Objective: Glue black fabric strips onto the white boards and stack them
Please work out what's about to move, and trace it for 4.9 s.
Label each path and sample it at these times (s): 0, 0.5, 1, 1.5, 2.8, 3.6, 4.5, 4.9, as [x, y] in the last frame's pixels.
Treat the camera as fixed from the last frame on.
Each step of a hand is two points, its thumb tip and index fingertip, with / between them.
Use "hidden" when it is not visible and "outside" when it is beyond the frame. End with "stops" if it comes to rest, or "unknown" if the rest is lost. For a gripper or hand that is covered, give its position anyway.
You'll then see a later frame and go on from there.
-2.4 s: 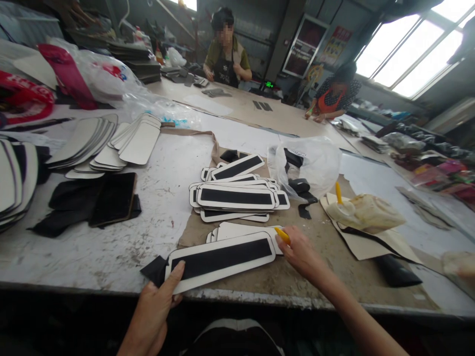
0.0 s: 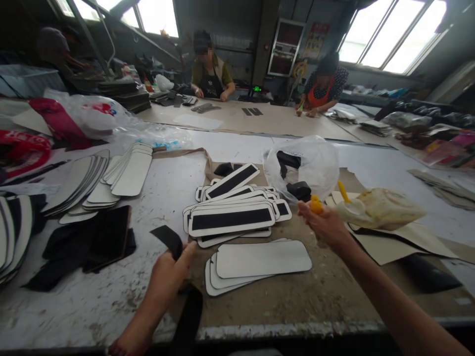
yellow-handled glue brush: [316, 207] [282, 263] [289, 259] [317, 254] [301, 278] [230, 337] [281, 301] [291, 264]
white board: [263, 258] [263, 258] [250, 268] [253, 268] [252, 264] stops
bunch of black fabric strips: [174, 249] [194, 272] [195, 276] [195, 276] [171, 291] [170, 331] [142, 305] [184, 279]
black fabric strip: hidden hidden hidden hidden hidden outside [264, 318] [268, 287]
left hand: [199, 240]/[194, 252] [217, 278]/[213, 281] [215, 284]/[212, 284] [214, 284]/[211, 284] [188, 280]/[193, 288] [183, 296]/[193, 303] [179, 303]/[171, 309] [203, 277]/[195, 293]
right hand: [298, 202]/[302, 215] [296, 245]/[280, 253] [288, 250]/[288, 252] [312, 250]/[311, 249] [307, 259]/[292, 272] outside [263, 308]/[283, 324] [270, 286]/[286, 294]

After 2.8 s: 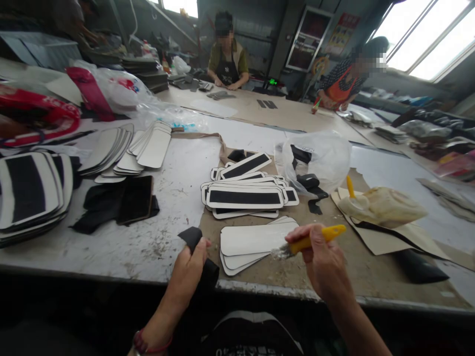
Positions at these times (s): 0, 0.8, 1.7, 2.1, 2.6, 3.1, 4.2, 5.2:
yellow-handled glue brush: [308, 241] [247, 274] [288, 259] [301, 230] [273, 222] [258, 224] [257, 226] [292, 222]
bunch of black fabric strips: [194, 243] [205, 259] [175, 246] [204, 237] [204, 240] [204, 231] [207, 231] [211, 231]
black fabric strip: hidden [225, 292] [272, 270] [279, 246] [265, 240] [257, 240] [257, 238] [257, 234]
left hand: [209, 236]/[211, 245] [214, 238]/[221, 244] [205, 249]/[195, 255] [221, 237]/[213, 249] [217, 252]/[220, 246] [224, 232]/[222, 244] [230, 235]/[223, 239] [233, 236]/[218, 241]
right hand: [316, 226]/[300, 238] [225, 300]/[231, 293] [273, 263]/[288, 277] [283, 242]/[293, 254] [256, 235]/[269, 245] [247, 236]/[258, 244] [254, 235]/[263, 241] [289, 226]/[290, 227]

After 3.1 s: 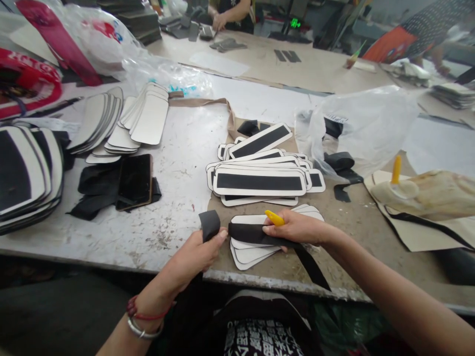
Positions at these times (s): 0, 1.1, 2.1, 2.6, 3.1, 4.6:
yellow-handled glue brush: [275, 219] [274, 217] [315, 213] [310, 211] [309, 210] [354, 239]
white board: [269, 228] [270, 227] [268, 227] [265, 226] [264, 228] [267, 240]
bunch of black fabric strips: [210, 225] [215, 222] [219, 224] [220, 222] [222, 222] [199, 240]
black fabric strip: [275, 237] [273, 232] [272, 227] [269, 226] [269, 228] [272, 245]
left hand: [235, 230]/[232, 239] [241, 228]/[233, 230] [245, 230]/[228, 234] [245, 229]/[224, 234] [246, 230]/[224, 237] [225, 234]/[222, 232]
right hand: [262, 233]/[276, 242] [269, 228]/[280, 236] [311, 217]/[311, 217] [309, 219]/[308, 220] [306, 220]/[309, 219] [336, 230]/[344, 247]

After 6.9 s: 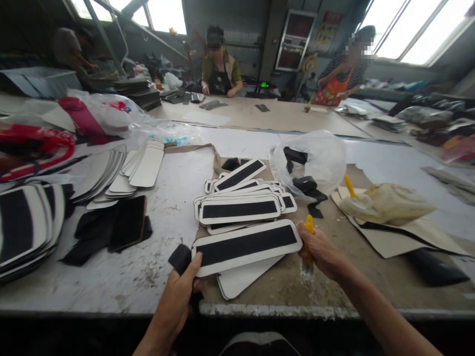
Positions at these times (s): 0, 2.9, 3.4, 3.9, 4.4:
yellow-handled glue brush: [309, 240] [418, 203] [270, 260] [267, 258] [314, 238]
white board: [247, 245] [241, 204] stops
bunch of black fabric strips: [180, 259] hidden [200, 265] stops
black fabric strip: [247, 245] [241, 204] stops
right hand: [296, 223]/[300, 241] [404, 197]/[404, 211] [267, 246]/[264, 256] [260, 247]/[263, 258] [306, 231]/[308, 239]

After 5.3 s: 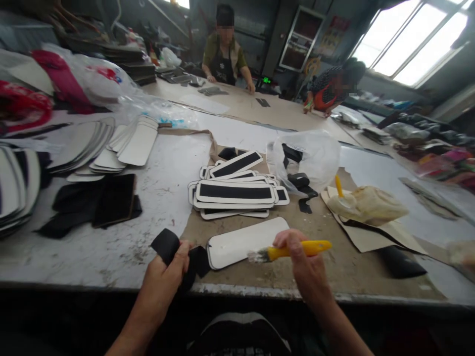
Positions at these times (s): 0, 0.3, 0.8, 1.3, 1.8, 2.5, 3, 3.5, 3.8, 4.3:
yellow-handled glue brush: [289, 251] [244, 266] [240, 292] [265, 259] [242, 233] [236, 234] [290, 223] [283, 222] [280, 220] [278, 220]
bunch of black fabric strips: [169, 248] [168, 263] [139, 270] [183, 259] [190, 246] [192, 243] [195, 243] [197, 244] [199, 243] hidden
black fabric strip: hidden hidden [200, 306] [246, 290] [249, 247] [248, 246] [250, 242] [248, 242] [248, 241] [244, 245]
left hand: [193, 242]/[190, 256] [187, 246]/[196, 256] [167, 250]/[175, 255] [212, 254]/[206, 263] [215, 249]/[205, 263] [219, 245]/[206, 262] [220, 247]/[206, 266] stops
right hand: [284, 236]/[275, 251] [222, 270]/[217, 265] [219, 306]/[233, 315] [245, 276]/[249, 284] [238, 241]/[243, 246] [234, 241]/[237, 243] [285, 229]/[287, 233] [279, 226]/[281, 228] stops

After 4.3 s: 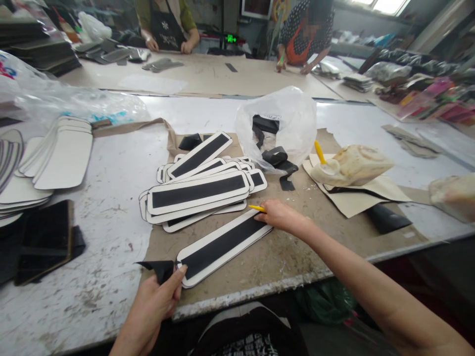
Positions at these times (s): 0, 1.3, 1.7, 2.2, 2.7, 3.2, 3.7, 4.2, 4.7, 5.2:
yellow-handled glue brush: [258, 209] [291, 220] [278, 231] [279, 237] [279, 235] [274, 230] [274, 223] [276, 225] [271, 224] [261, 179]
white board: [224, 246] [235, 237] [212, 255] [205, 267] [210, 256] [205, 258] [205, 257] [209, 252] [207, 249] [195, 193]
bunch of black fabric strips: hidden [126, 293] [101, 312] [110, 306] [115, 294] [106, 305] [111, 302] [108, 294] [113, 299] [99, 212]
black fabric strip: [224, 246] [233, 240] [210, 257] [204, 268] [209, 256] [205, 258] [204, 257] [209, 252] [207, 250] [195, 193]
right hand: [257, 218]/[261, 216] [265, 216]/[278, 216] [257, 219]/[270, 223] [255, 235]/[267, 235] [255, 229]/[267, 233] [249, 231]/[260, 235] [254, 223]/[264, 231] [254, 222]/[265, 229] [250, 221]/[262, 225] [237, 172]/[252, 184]

